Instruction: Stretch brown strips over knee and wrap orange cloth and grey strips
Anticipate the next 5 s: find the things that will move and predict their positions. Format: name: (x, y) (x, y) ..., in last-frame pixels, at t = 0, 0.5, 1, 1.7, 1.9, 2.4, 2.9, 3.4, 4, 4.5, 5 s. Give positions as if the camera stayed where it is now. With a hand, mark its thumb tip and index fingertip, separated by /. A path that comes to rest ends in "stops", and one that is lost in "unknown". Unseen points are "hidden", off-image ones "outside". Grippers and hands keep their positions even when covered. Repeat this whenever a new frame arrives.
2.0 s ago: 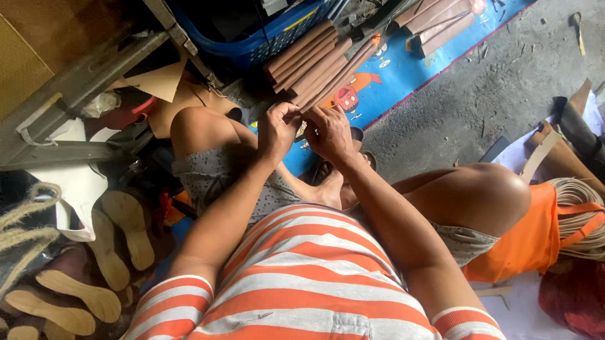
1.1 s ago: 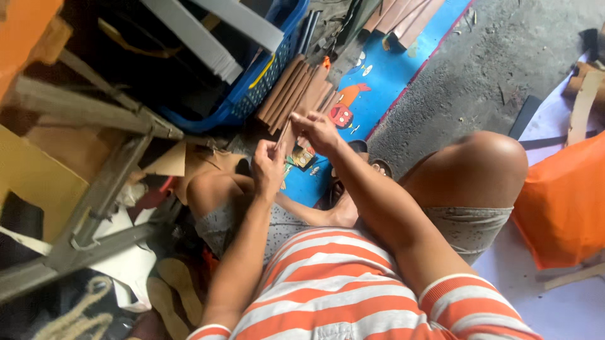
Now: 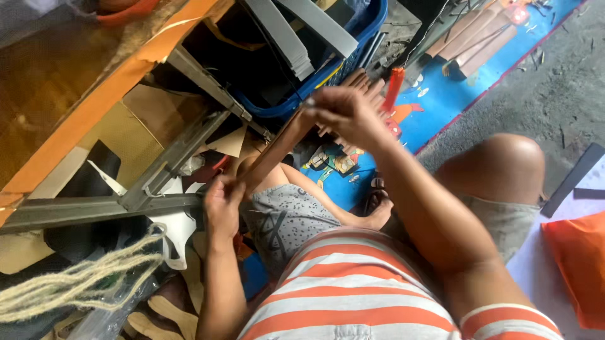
brown leather strip: (276, 151) (415, 149) (424, 149) (415, 150) (413, 148) (418, 154) (404, 152) (410, 152) (410, 148) (418, 150) (417, 157)
left hand: (246, 183)/(243, 183) (364, 138)/(361, 130) (384, 145)/(378, 145) (381, 151)/(377, 149) (371, 145)/(367, 144) (380, 163)/(376, 160) (348, 138)/(342, 143) (354, 141)/(350, 146) (361, 137)/(351, 136) (379, 145)/(368, 147) (375, 163)/(369, 166)
right hand: (310, 115)/(307, 112) (477, 163)/(487, 159) (462, 157)/(482, 155) (456, 157)/(461, 161) (469, 153)/(474, 155) (451, 155)/(458, 157) (475, 155)/(477, 158) (478, 152)/(480, 153) (464, 150)/(466, 153) (457, 159)/(463, 158) (456, 168)/(462, 169)

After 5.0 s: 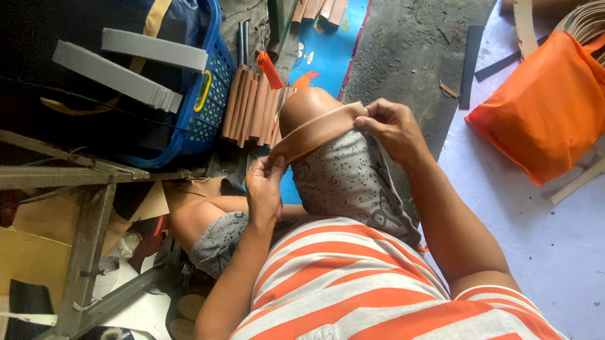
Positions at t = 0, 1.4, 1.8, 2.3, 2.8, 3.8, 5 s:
brown leather strip: (317, 130) (306, 127) (307, 122) (302, 130) (302, 130) (325, 120) (327, 119)
left hand: (283, 156)/(281, 161) (244, 145)/(241, 154) (251, 137)/(251, 150) (251, 142)/(247, 146) (239, 138)/(238, 147) (316, 146)/(285, 106) (269, 111)/(269, 113)
right hand: (354, 122)/(360, 119) (369, 95)/(374, 95) (346, 141)/(351, 77) (353, 118)/(347, 114) (360, 113)/(357, 113) (358, 105)/(356, 112) (379, 105)/(378, 121)

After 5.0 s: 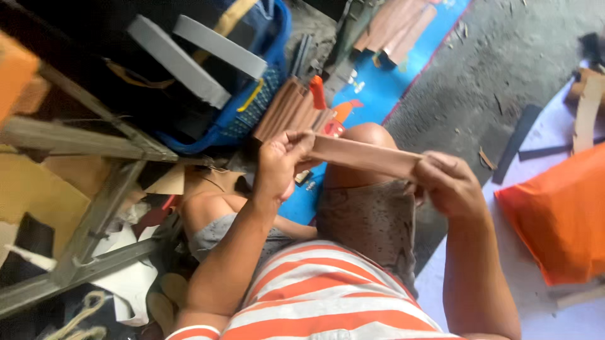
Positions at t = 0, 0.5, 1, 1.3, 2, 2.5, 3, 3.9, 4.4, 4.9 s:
brown leather strip: (362, 156) (363, 162) (360, 156) (396, 89) (413, 39) stops
brown leather strip: hidden hidden hidden hidden hidden (313, 139) (312, 128) (348, 111) (330, 108) (325, 95)
orange cloth: (318, 93) (318, 93) (318, 93) (318, 93) (318, 93) (318, 93) (318, 93) (321, 90) (315, 109) (309, 96)
left hand: (311, 135)/(310, 136) (323, 146)/(322, 151) (329, 144)/(330, 149) (314, 129)/(315, 125) (289, 174)/(286, 177) (303, 166)/(299, 158) (306, 156)/(303, 153) (337, 95)/(332, 93) (296, 90)/(296, 87) (288, 112)/(293, 84)
right hand: (420, 164)/(414, 178) (427, 153)/(423, 170) (420, 145)/(411, 161) (473, 114)/(456, 121) (389, 110)/(387, 109) (354, 111)/(352, 100) (350, 148)/(354, 142) (332, 105)/(341, 95) (315, 98)/(318, 102) (313, 86)/(313, 86)

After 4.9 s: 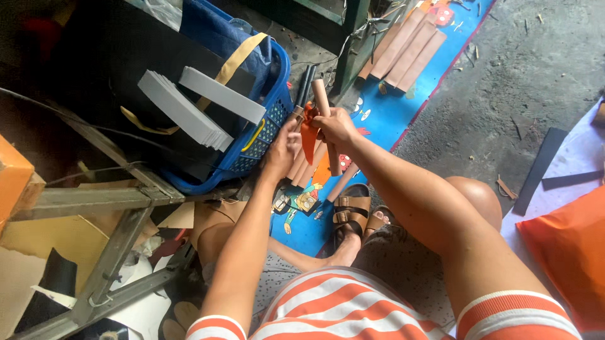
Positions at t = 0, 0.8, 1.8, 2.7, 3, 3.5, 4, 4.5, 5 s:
brown leather strip: (327, 127) (329, 122) (319, 159) (361, 48) (359, 52) (348, 58) (339, 72) (340, 80) (334, 85)
orange cloth: (309, 132) (290, 116) (318, 95) (345, 97) (345, 97) (336, 141) (334, 128) (339, 138) (330, 158)
grey strip: hidden hidden hidden hidden hidden hidden (223, 97) (222, 91) (284, 85)
left hand: (290, 146)/(294, 120) (304, 121)/(305, 116) (322, 106)/(326, 100) (361, 43)/(354, 56) (359, 25)/(353, 58) (329, 165)/(327, 170) (330, 117)/(335, 122) (320, 116)/(322, 126) (339, 130)/(339, 123)
right hand: (313, 122)/(313, 122) (312, 108)/(312, 116) (311, 131)/(313, 134) (350, 66)/(346, 89) (337, 75)/(341, 87) (332, 80)/(329, 86) (335, 88)/(343, 102) (252, 117)/(260, 101) (301, 80)/(306, 83)

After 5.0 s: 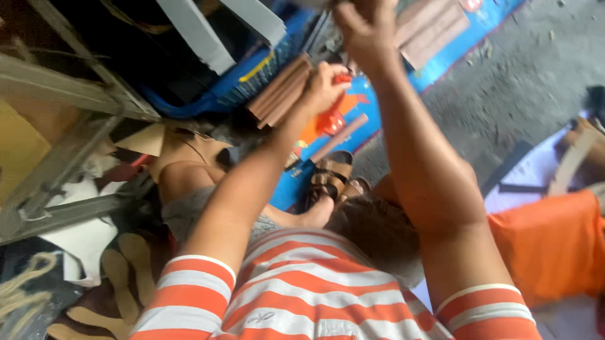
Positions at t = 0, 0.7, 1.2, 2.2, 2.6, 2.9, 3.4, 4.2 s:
orange cloth: (333, 111) (340, 119) (325, 113) (319, 111) (321, 100) (322, 98) (323, 98) (320, 107)
left hand: (350, 84)/(351, 76) (342, 89)/(350, 77) (336, 89)/(333, 76) (341, 84)/(332, 92) (327, 65)/(328, 74) (334, 64)/(330, 64) (339, 78)/(330, 62) (326, 67)/(322, 72)
right hand: (340, 4)/(346, 9) (362, 115)/(351, 108) (322, 89)/(330, 90) (324, 91)/(329, 99) (312, 103)/(321, 110) (298, 110)/(309, 116) (298, 119)/(306, 116) (324, 92)/(328, 94)

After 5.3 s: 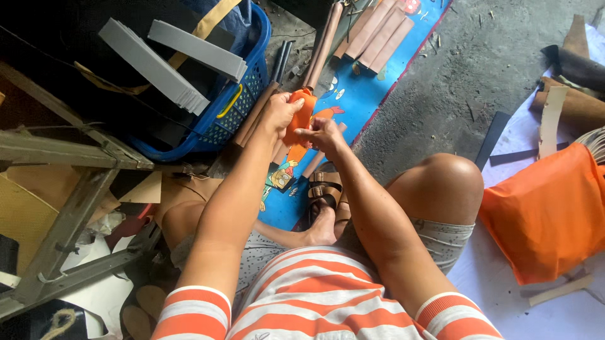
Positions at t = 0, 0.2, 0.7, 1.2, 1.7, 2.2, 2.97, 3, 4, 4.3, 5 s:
brown leather strip: (323, 46) (323, 46) (323, 46) (323, 46) (323, 46) (319, 46) (317, 61) (318, 62) (323, 85) (326, 85) (315, 109)
orange cloth: (300, 117) (298, 118) (299, 121) (299, 125) (299, 108) (301, 108) hidden hidden (302, 135) (306, 134) hidden
left hand: (306, 99)/(305, 99) (302, 96)/(301, 96) (304, 100)/(303, 100) (287, 110)/(277, 97) (302, 109)/(305, 118) (306, 104)/(301, 106) (313, 119)/(306, 113) (312, 123)/(303, 111) (309, 148)/(310, 146) (312, 152)/(302, 152) (295, 171)/(301, 169)
right hand: (291, 132)/(304, 135) (287, 136)/(303, 137) (301, 110)/(313, 112) (305, 116)/(306, 112) (297, 150)/(302, 148) (302, 80)/(315, 80) (303, 89)/(311, 93) (301, 92)/(308, 96) (323, 109)/(333, 104) (315, 130)/(321, 129) (304, 158)/(308, 159)

